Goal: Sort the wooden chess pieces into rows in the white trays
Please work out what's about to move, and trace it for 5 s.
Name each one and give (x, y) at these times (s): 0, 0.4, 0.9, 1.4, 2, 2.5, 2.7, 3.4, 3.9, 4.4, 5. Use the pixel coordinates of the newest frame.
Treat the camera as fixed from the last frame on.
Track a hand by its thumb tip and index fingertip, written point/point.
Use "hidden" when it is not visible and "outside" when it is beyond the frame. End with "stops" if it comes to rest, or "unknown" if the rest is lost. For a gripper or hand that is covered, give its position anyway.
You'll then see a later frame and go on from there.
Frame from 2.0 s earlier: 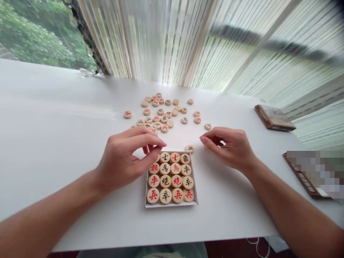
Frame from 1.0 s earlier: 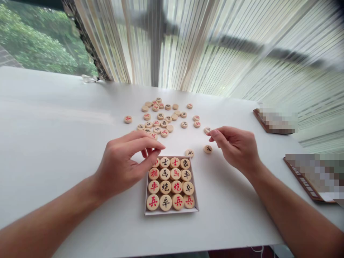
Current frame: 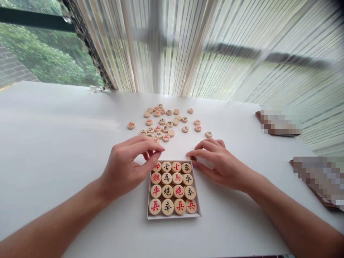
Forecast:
round wooden chess piece with black 卒: (193, 158) (197, 161) (200, 148) (166, 156) (171, 160) (172, 162) (170, 160) (172, 159) (175, 167) (174, 167) (171, 162)
left hand: (157, 151)/(163, 154) (164, 162)/(171, 166) (170, 175)/(179, 179) (170, 163)/(172, 162) (169, 166)/(174, 161) (171, 166)/(175, 161) (170, 162)/(175, 156) (172, 167)/(175, 152) (174, 175)/(181, 164) (173, 176)/(177, 164) (172, 170)/(171, 158)
right hand: (194, 161)/(188, 159) (195, 163)/(189, 158) (196, 152)/(194, 145) (163, 167)/(165, 154) (168, 171)/(167, 157) (168, 176)/(173, 160) (170, 166)/(169, 154) (170, 174)/(171, 156) (165, 182)/(175, 175) (166, 181)/(170, 176) (172, 178)/(172, 160)

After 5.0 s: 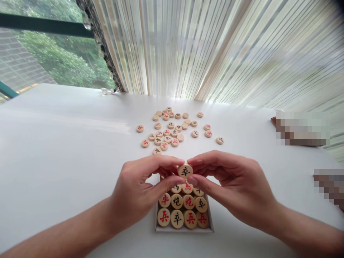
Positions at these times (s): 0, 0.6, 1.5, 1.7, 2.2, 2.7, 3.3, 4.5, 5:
round wooden chess piece with black 卒: (185, 171) (186, 171) (186, 172) (187, 176) (193, 187) (189, 181) (190, 190) (188, 178) (194, 193)
left hand: (185, 179)/(185, 167) (185, 180)/(182, 170) (185, 183)/(189, 167) (186, 188)/(194, 166) (189, 196)/(197, 183) (191, 192)/(197, 176) (190, 194)/(201, 185) (186, 186)/(192, 173) (185, 197)/(193, 199)
right hand: (186, 189)/(187, 169) (188, 187)/(188, 170) (184, 187)/(182, 178) (184, 190)/(184, 186) (179, 206)/(193, 197) (187, 199)/(191, 194) (183, 203)/(197, 198) (186, 208)/(186, 187) (195, 206)/(184, 200)

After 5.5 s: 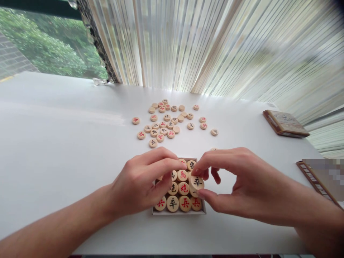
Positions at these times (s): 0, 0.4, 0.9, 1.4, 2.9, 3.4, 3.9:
round wooden chess piece with black 卒: (196, 182) (205, 206) (203, 209) (198, 205) (196, 199) stops
left hand: (169, 169)/(186, 171) (168, 166)/(181, 169) (169, 166)/(182, 169) (169, 165)/(185, 170) outside outside unknown
right hand: (199, 189)/(197, 186) (213, 213)/(203, 208) (209, 212)/(203, 214) (206, 209)/(204, 221) unknown

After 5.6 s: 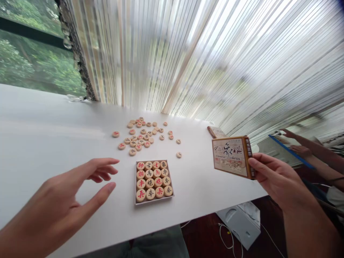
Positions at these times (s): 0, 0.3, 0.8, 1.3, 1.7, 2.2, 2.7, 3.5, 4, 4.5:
printed Chinese chess box lid: hidden (204, 174) (161, 172) (157, 176) (156, 174) (153, 172) (151, 173) (151, 177) (153, 178) (155, 177)
left hand: (114, 182)/(116, 165) (163, 220)/(152, 151) (152, 204)/(150, 144) (147, 208)/(148, 154) (145, 212)/(146, 156) (142, 207)/(146, 159) (148, 211)/(145, 160) (158, 196)/(154, 166) (159, 197)/(154, 166) (158, 201)/(153, 165)

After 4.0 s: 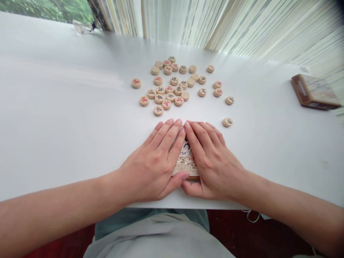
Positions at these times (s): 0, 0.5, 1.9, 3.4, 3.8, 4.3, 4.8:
printed Chinese chess box lid: (184, 154) (184, 152) (188, 155) (294, 147) (320, 140) (333, 135) (336, 133)
left hand: (188, 173)/(185, 132) (187, 176)/(183, 131) (167, 179)/(181, 137) (276, 163)/(284, 147) (310, 152)/(313, 140) (335, 147)/(332, 135) (333, 144)/(335, 134)
right hand: (180, 176)/(183, 128) (182, 176)/(182, 128) (192, 179)/(187, 131) (307, 169)/(310, 145) (329, 162)/(329, 140) (342, 156)/(341, 135) outside

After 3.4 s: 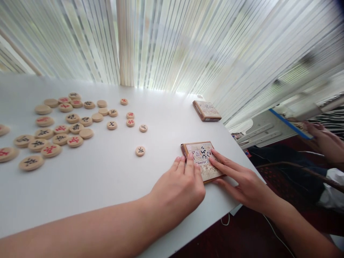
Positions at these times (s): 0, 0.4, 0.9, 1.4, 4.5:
printed Chinese chess box lid: (203, 161) (218, 149) (225, 143) (225, 141) hidden
second printed Chinese chess box lid: (207, 110) (207, 110) (207, 110) (207, 110) (179, 119)
left hand: (195, 181)/(197, 163) (214, 161)/(215, 150) (227, 152)/(224, 142) (226, 150)/(225, 141) (22, 211)/(53, 203)
right hand: (218, 177)/(209, 158) (230, 163)/(223, 147) (236, 155)/(230, 140) (237, 153)/(231, 138) (193, 118)/(181, 116)

